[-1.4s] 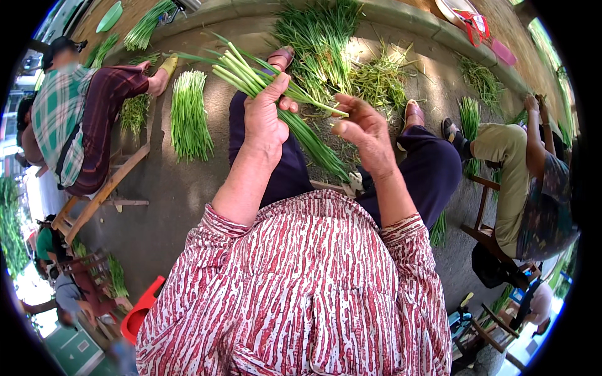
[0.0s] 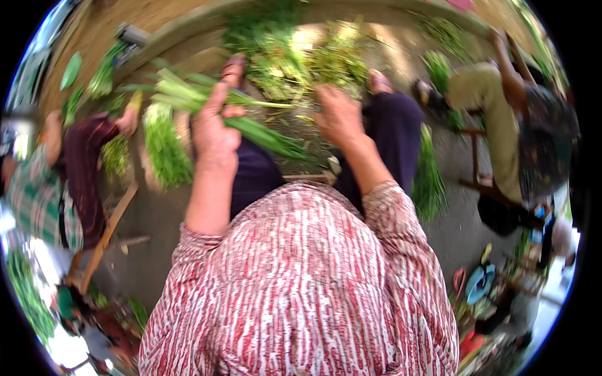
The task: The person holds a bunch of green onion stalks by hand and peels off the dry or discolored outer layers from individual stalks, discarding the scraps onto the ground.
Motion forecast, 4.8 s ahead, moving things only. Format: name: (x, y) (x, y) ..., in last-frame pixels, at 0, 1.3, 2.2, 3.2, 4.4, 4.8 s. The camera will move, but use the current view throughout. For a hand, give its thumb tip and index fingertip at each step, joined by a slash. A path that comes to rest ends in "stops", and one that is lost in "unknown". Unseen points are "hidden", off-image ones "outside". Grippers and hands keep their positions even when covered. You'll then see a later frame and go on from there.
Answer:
bunch of green onion stalks: (226, 115) (235, 121) (240, 121) (231, 108) (242, 87) (219, 113)
left hand: (223, 84)/(221, 83) (208, 76)/(210, 79) (215, 76)/(218, 77) (228, 77)/(220, 66) (259, 82)/(257, 83) (200, 80)/(207, 83)
right hand: (321, 116)/(318, 94) (389, 163)/(391, 170) (385, 173)/(391, 180) (360, 91)/(358, 72) (349, 60)/(356, 71) (337, 68)/(341, 47)

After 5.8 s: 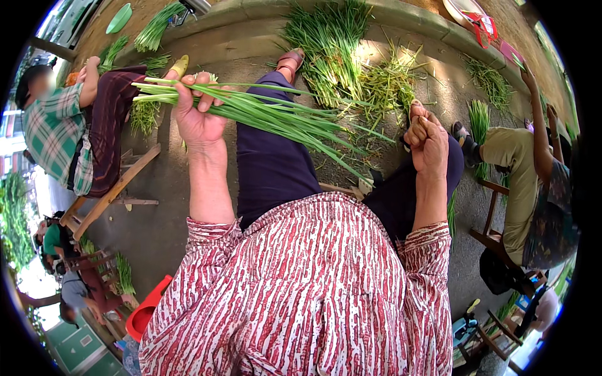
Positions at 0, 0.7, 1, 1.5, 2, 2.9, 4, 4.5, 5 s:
bunch of green onion stalks: (243, 107) (252, 111) (245, 107) (242, 107) (242, 109) (223, 106) (235, 110) (253, 103) (236, 92)
left hand: (178, 86)/(186, 85) (167, 93)/(177, 90) (155, 96)/(163, 91) (148, 99)/(156, 94) (153, 102)/(161, 98) (129, 117)/(134, 113) (131, 113)/(137, 110) (151, 91)/(152, 92) (146, 94)/(151, 91)
right hand: (422, 115)/(415, 109) (438, 115)/(430, 105) (451, 129)/(440, 123) (361, 168)/(350, 155) (346, 155)/(344, 157) (384, 139)/(382, 121) (380, 113)/(380, 118) (382, 118)/(380, 122) (370, 127)/(372, 122)

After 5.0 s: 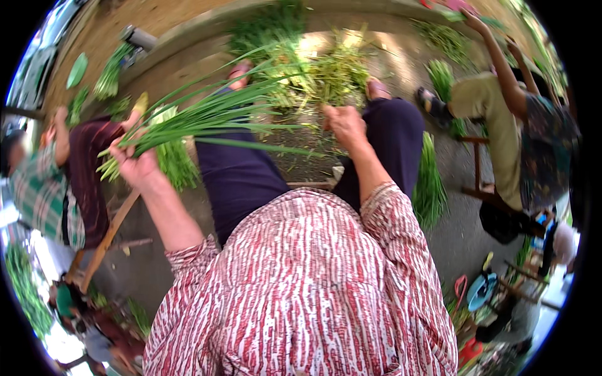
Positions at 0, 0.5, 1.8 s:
bunch of green onion stalks: (188, 120) (187, 125) (215, 127)
left hand: (110, 145)/(114, 141) (109, 153)/(115, 149) (155, 121)/(165, 118)
right hand: (324, 116)/(326, 111) (333, 111)/(329, 106) (345, 92)/(341, 84)

